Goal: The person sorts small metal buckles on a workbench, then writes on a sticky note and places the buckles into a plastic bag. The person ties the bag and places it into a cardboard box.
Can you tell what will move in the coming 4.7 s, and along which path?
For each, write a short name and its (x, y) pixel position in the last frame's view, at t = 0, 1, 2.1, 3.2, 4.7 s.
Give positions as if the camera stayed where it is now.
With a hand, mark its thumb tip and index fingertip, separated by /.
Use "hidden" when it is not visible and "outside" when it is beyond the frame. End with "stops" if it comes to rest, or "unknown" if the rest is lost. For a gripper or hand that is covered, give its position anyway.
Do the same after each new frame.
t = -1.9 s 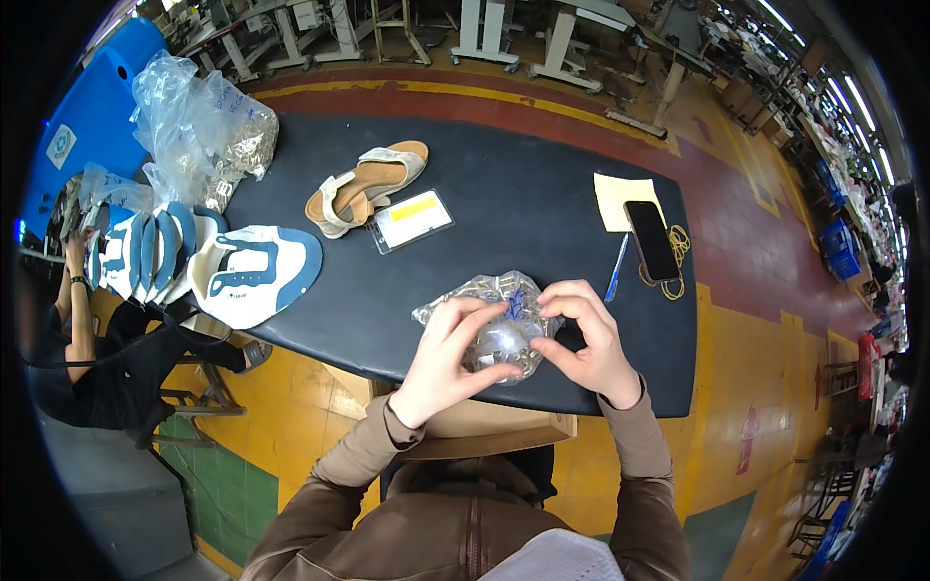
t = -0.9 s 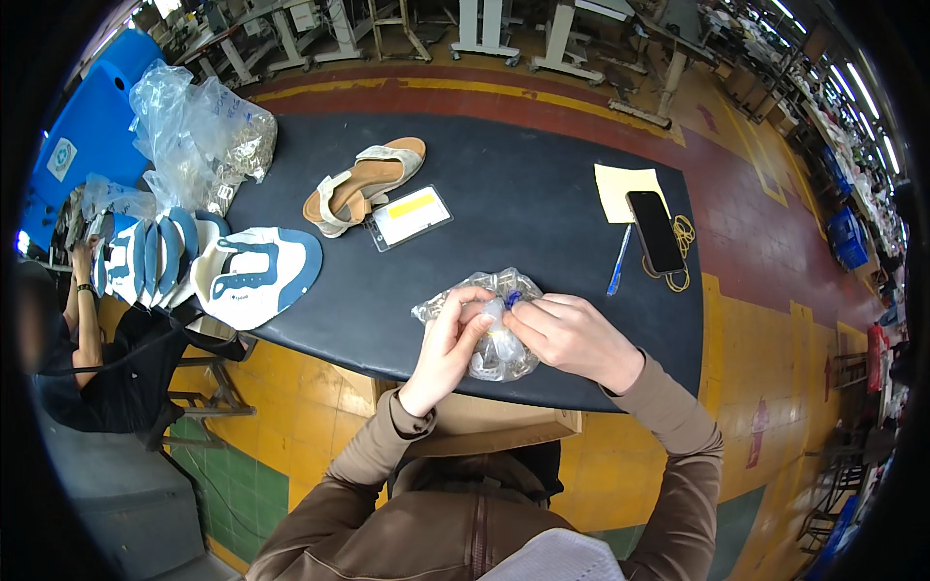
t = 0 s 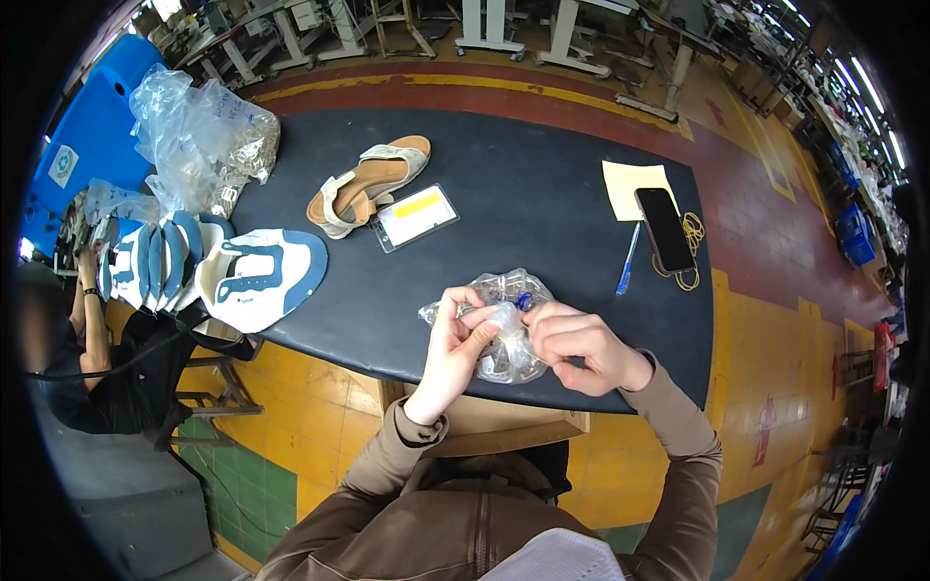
tied clear bag of buckles: (501, 328) (503, 329) (674, 493) (621, 344) hidden
left hand: (493, 321)/(479, 303) (456, 321)/(440, 270) (531, 368)/(527, 373) (487, 393)/(481, 400) (375, 221)/(364, 182)
right hand: (548, 359)/(565, 361) (471, 351)/(472, 316) (706, 525)/(685, 520) (599, 353)/(605, 354) (583, 357)/(574, 350)

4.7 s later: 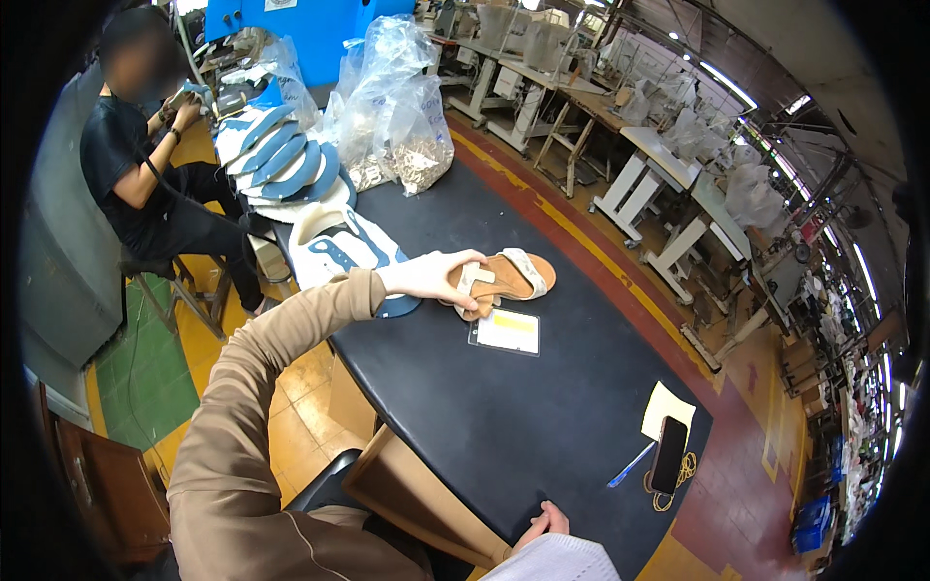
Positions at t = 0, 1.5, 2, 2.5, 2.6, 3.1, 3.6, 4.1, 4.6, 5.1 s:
clear plastic bag with blue writing: (418, 142) (418, 144) (465, 157) (526, 213) (535, 231) (555, 352) (504, 332) (550, 373) (530, 377) (564, 352)
tan sandal with pale straps: (501, 279) (432, 252) stops
left hand: (474, 306)/(484, 268) (419, 108)/(412, 105) (483, 123)/(488, 131) (526, 173)/(535, 191) (538, 183)/(545, 200) (571, 283)/(593, 303) (437, 291)/(465, 286) (548, 459)/(557, 436) (522, 280)/(529, 277) (528, 280)/(517, 279)
right hand: (546, 515)/(544, 506) (528, 486)/(530, 476) (527, 487)/(527, 477) (526, 506)/(525, 495) (532, 507)/(532, 496) (535, 502)/(533, 485) (513, 419)/(481, 394) (620, 384)/(619, 368) (591, 366)/(589, 375) (606, 327)/(600, 334)

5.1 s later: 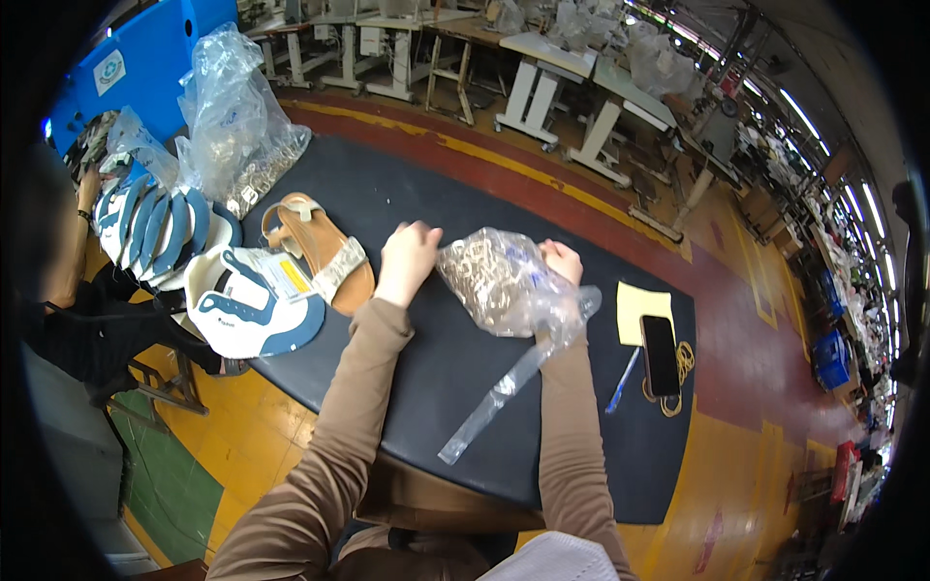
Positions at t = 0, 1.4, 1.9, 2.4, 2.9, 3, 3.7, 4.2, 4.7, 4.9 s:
clear plastic bag with blue writing: (509, 283) (500, 282) (498, 315) (519, 288) (528, 281) (528, 282) (570, 273) (580, 273) (605, 277) (622, 274)
left hand: (437, 228)/(426, 231) (424, 198)/(426, 199) (472, 226)/(474, 225) (494, 254)/(514, 258) (487, 244)/(524, 265) (485, 245)/(520, 265) (505, 266)/(523, 280) (509, 277)/(522, 279) (509, 280)/(517, 277) (508, 282)/(511, 278)
right hand: (542, 241)/(539, 249) (569, 195)/(565, 190) (461, 263)/(462, 211) (551, 189)/(554, 194) (571, 181)/(578, 190) (571, 180)/(579, 190) (637, 182)/(637, 186) (630, 187)/(638, 195) (672, 194)/(675, 193) (699, 198)/(701, 203)

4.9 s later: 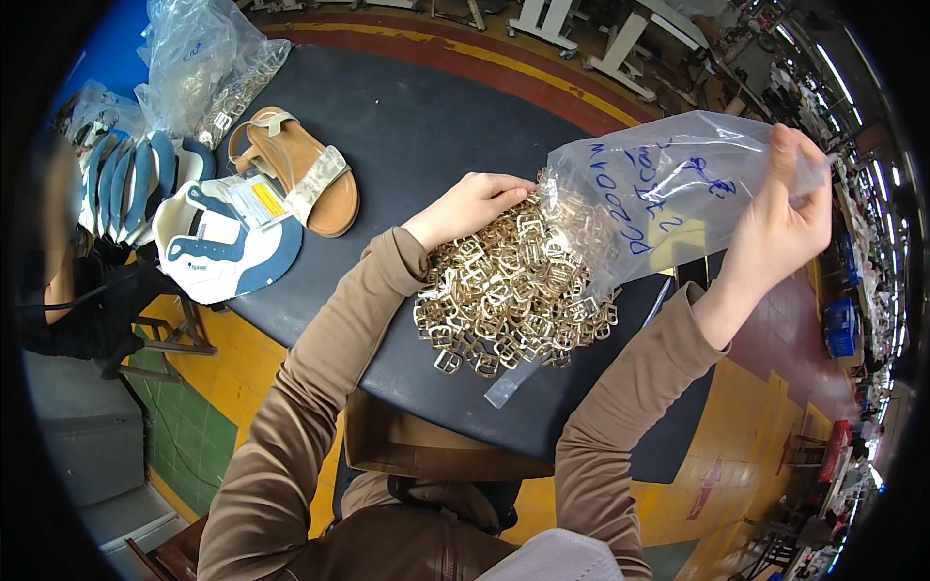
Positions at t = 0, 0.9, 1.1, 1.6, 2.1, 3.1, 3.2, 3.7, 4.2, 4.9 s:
clear plastic bag with blue writing: (666, 196) (746, 229) (757, 240) (826, 143) (467, 79) (337, 148) stops
tan sandal with pale straps: (298, 170) (298, 170) (298, 170) (298, 170) (298, 170) (315, 95) (311, 146) (324, 155) (316, 149) (316, 149)
pile of gold metal buckles: (514, 283) (517, 273) (517, 273) (517, 273) (517, 273) (517, 273) (517, 273) (517, 273) (523, 263) (533, 225)
left hand: (527, 193)/(531, 188) (599, 293)/(598, 274) (605, 283)/(606, 258) (575, 100)/(579, 82) (320, 122)/(293, 102) (230, 49)/(231, 50) (245, 104)/(243, 105) (306, 143)/(320, 102) (475, 367)/(488, 282) (514, 274)/(535, 212)
right hand: (774, 122)/(772, 129) (900, 380)/(886, 322) unknown

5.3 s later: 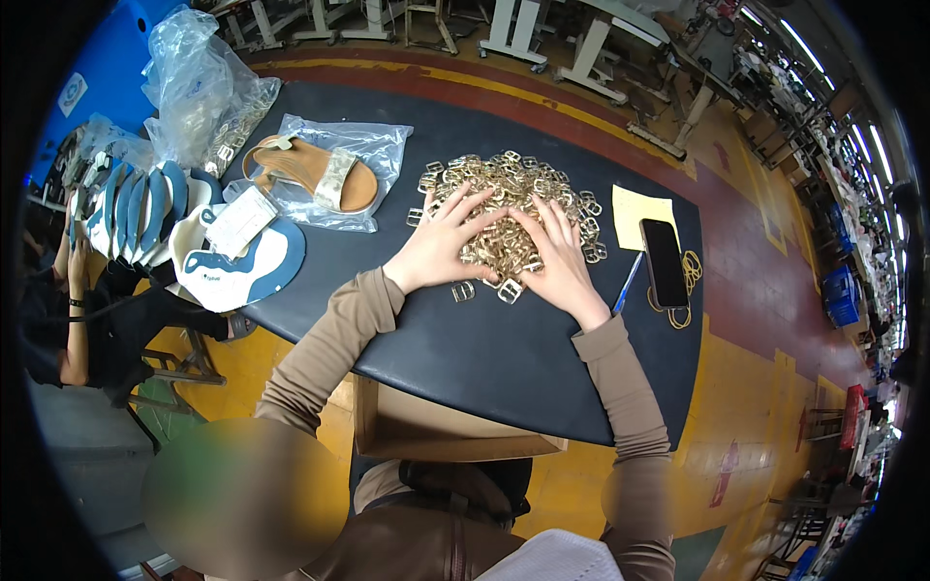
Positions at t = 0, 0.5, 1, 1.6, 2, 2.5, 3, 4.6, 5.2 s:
pile of gold metal buckles: (509, 221) (507, 234) (502, 235) stops
small gold buckle: hidden hidden hidden hidden hidden (543, 364) (529, 377) hidden hidden
small gold buckle: hidden hidden hidden hidden hidden (519, 360) (506, 379) hidden hidden
left hand: (492, 279)/(505, 211) (484, 362)/(491, 285) (481, 317)/(486, 258) (483, 347)/(473, 275) (456, 327)/(476, 292) (465, 369)/(483, 344) (436, 351)/(449, 333) (421, 367)/(431, 341) (443, 355)/(455, 322)
right hand: (516, 269)/(512, 213) (524, 333)/(519, 294) (513, 355)/(529, 309) (485, 382)/(510, 328) (506, 383)/(520, 332) (555, 393)/(564, 363) (511, 405)/(512, 364) (463, 404)/(456, 369) (452, 452)/(428, 431)

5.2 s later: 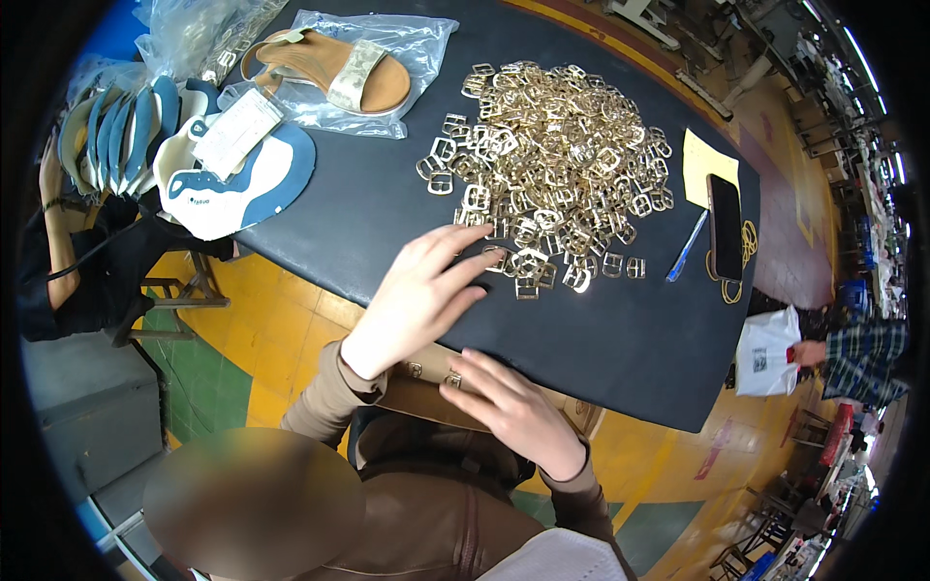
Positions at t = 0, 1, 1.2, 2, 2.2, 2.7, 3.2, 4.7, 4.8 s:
small gold buckle: (541, 273) (555, 322) (555, 333) hidden hidden hidden hidden hidden hidden
left hand: (475, 295)/(494, 257) (482, 309)/(490, 286) (462, 294)/(475, 277) (444, 301)/(461, 275) (451, 314)/(471, 289) (443, 274)/(464, 243) (421, 280)/(439, 265) (504, 295)/(526, 276) (514, 284)/(536, 265)
right hand: (473, 408)/(448, 382) (534, 337)/(544, 307) (560, 346)/(570, 316) (513, 342)/(500, 312) (486, 414)/(470, 390) (471, 376)/(458, 348) (460, 334)/(453, 297) (532, 351)/(541, 311) (521, 341)/(524, 305)

